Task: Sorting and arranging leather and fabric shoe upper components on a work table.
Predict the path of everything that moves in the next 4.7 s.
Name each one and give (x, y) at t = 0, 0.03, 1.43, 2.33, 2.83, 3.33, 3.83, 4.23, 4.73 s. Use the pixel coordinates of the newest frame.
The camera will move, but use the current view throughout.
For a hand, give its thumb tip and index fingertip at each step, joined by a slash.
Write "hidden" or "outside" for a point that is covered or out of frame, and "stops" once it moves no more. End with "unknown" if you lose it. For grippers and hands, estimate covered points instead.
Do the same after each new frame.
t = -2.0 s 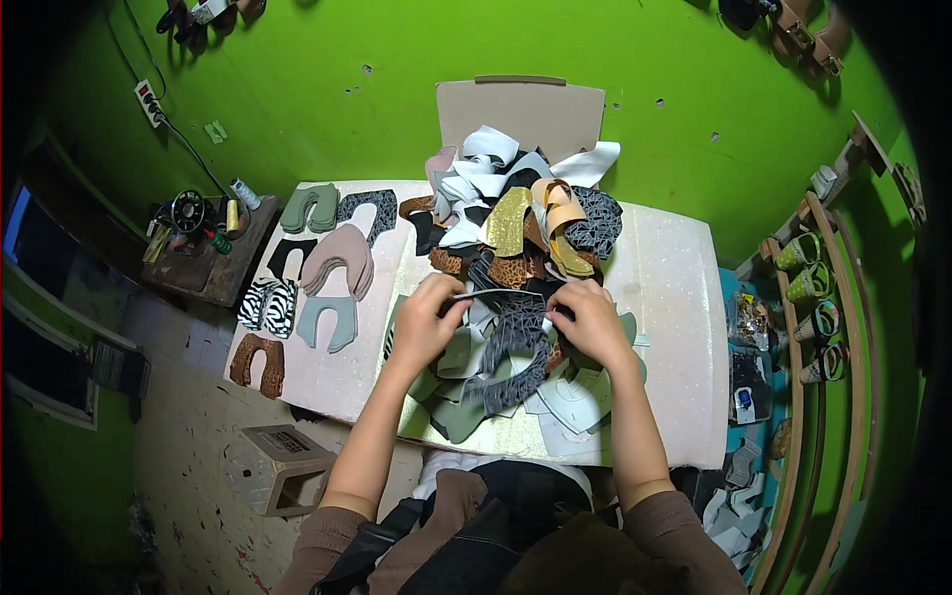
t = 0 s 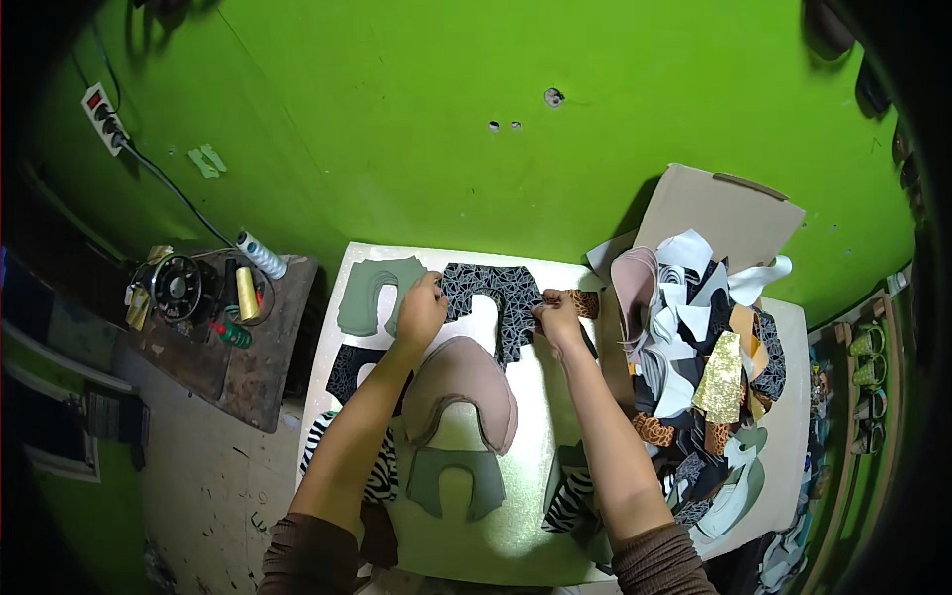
leopard-print and black fabric pieces: (585, 312) (585, 312) (585, 312) (585, 312) (585, 312) (575, 310) (566, 347) (571, 432) (705, 426)
left hand: (445, 297)/(438, 278) (445, 296)/(439, 278) (459, 289)/(456, 273) (481, 296)/(475, 268) (481, 288)/(480, 266) (512, 359)/(512, 340) (542, 398)/(543, 377) (566, 432)/(561, 416) (644, 476)/(641, 450)
right hand: (533, 307)/(541, 293) (530, 309)/(539, 294) (538, 296)/(546, 287) (526, 301)/(533, 274) (513, 296)/(516, 275) (567, 339)/(581, 318) (574, 366)/(577, 367) (580, 444)/(580, 433) (744, 414)/(739, 396)

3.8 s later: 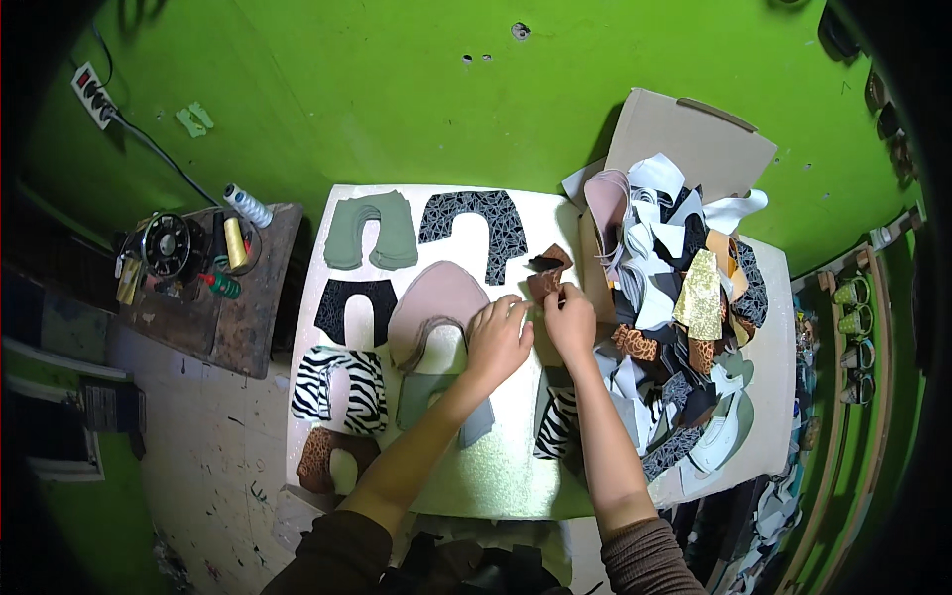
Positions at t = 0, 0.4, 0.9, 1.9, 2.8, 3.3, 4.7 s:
black web-patterned shoe upper: (669, 451) (669, 451) (669, 451) (665, 448) (693, 416) (526, 283) (474, 202)
leopard-print and black fabric pieces: (549, 275) (556, 355) (686, 342) (714, 306) stops
left hand: (528, 325)/(527, 304) (553, 357)/(547, 342) (634, 394)/(628, 367) (644, 452)/(646, 428) (638, 406)/(629, 392) (468, 329)/(463, 320) (449, 233)/(441, 214)
right hand: (557, 294)/(561, 297) (567, 371)/(567, 360) (729, 334)/(723, 319) (676, 429)/(696, 406) (725, 407)/(724, 389) (581, 321)/(581, 296) (501, 247)/(502, 223)

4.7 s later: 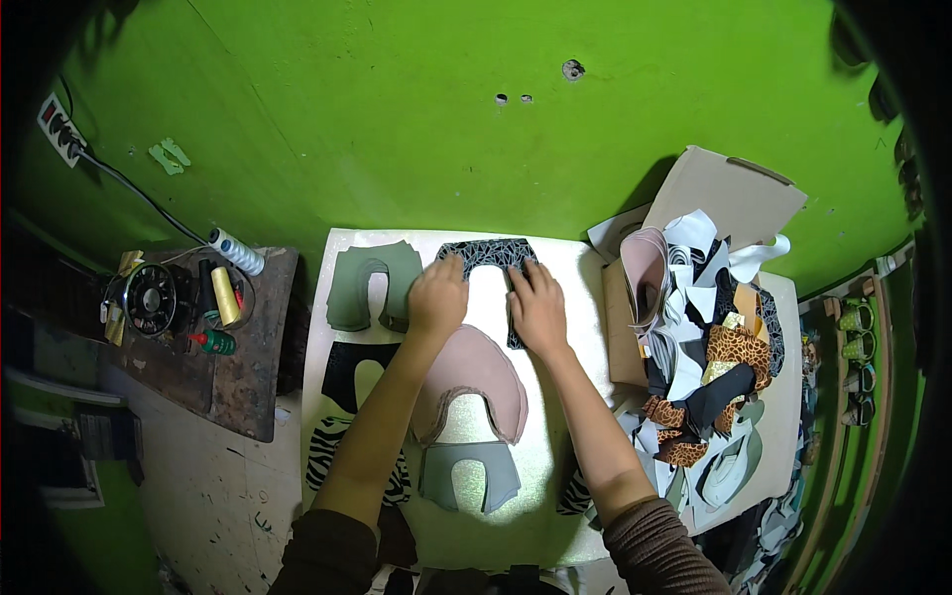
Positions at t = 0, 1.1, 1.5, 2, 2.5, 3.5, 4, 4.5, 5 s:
bunch of gray and black fabric pieces: (684, 305) (656, 319) (695, 372) (662, 455) (667, 462) stops
gray shoe upper: hidden hidden hidden hidden (659, 462) (667, 459) (657, 469) (634, 468) (645, 473)
left hand: (460, 282)/(451, 260) (654, 373)/(653, 359) (671, 387)/(666, 359) (670, 457)/(666, 413) (645, 472)/(644, 444) (671, 460)/(659, 430) (660, 470)/(637, 438) (642, 467)/(627, 438) (632, 466)/(627, 433)
right hand: (517, 296)/(518, 269) (647, 326)/(660, 309) (719, 393)/(715, 363) (696, 435)/(686, 417) (684, 459)/(685, 444) (672, 485)/(678, 447) (665, 502)/(664, 467) (705, 451)/(707, 436) (643, 503)/(658, 469)

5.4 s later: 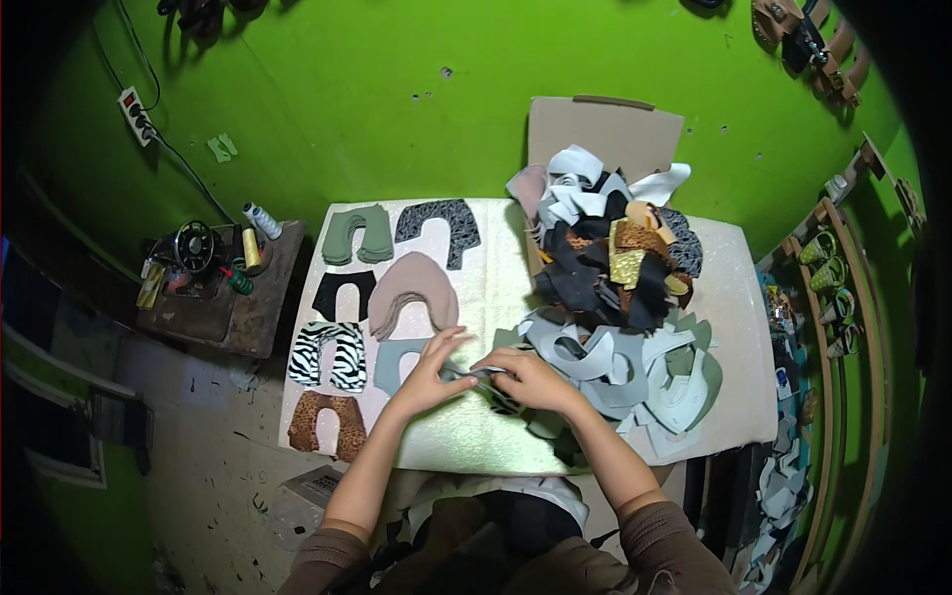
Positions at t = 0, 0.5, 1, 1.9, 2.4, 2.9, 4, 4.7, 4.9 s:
gray shoe upper: (478, 372) (421, 377) (419, 346) (415, 348) stops
gray shoe upper: hidden hidden hidden hidden hidden hidden (561, 363) (504, 398) (523, 376)
left hand: (475, 378)/(466, 335) (400, 387)/(407, 373) (396, 366)/(395, 342) (421, 367)/(421, 340) (421, 362)/(416, 343) (424, 379)/(419, 349) (542, 376)/(556, 349) (513, 350)/(508, 364) (516, 360)/(521, 354)
right hand: (499, 375)/(481, 364) (455, 386)/(449, 378) (453, 357)/(455, 343) (432, 360)/(430, 343) (428, 364)/(428, 342) (427, 376)/(430, 347) (580, 373)/(574, 361) (585, 385)/(591, 374) (593, 390)/(595, 379)

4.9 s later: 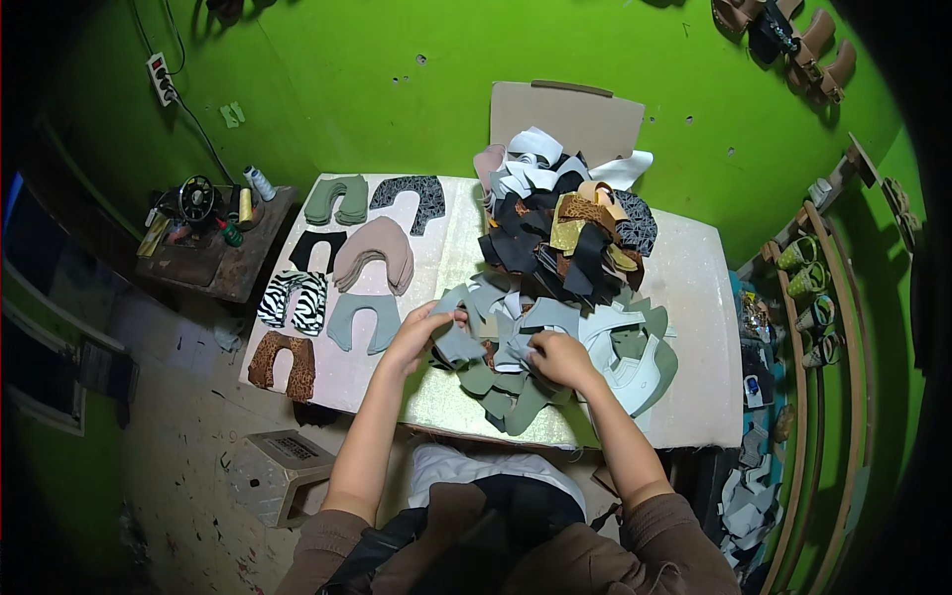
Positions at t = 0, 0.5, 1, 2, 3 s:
gray shoe upper: (457, 330) (453, 318) (469, 329) (466, 355) (471, 363)
gray shoe upper: (515, 351) (525, 302) (498, 294) (483, 327) (476, 329)
left hand: (450, 313)/(458, 310) (443, 298)/(456, 286) (453, 297)/(477, 297) (477, 301)/(493, 297) (463, 326)/(473, 297)
right hand: (530, 357)/(534, 349) (547, 279)/(541, 277) (509, 282)/(498, 279) (500, 328)/(499, 308) (486, 336)/(484, 312)

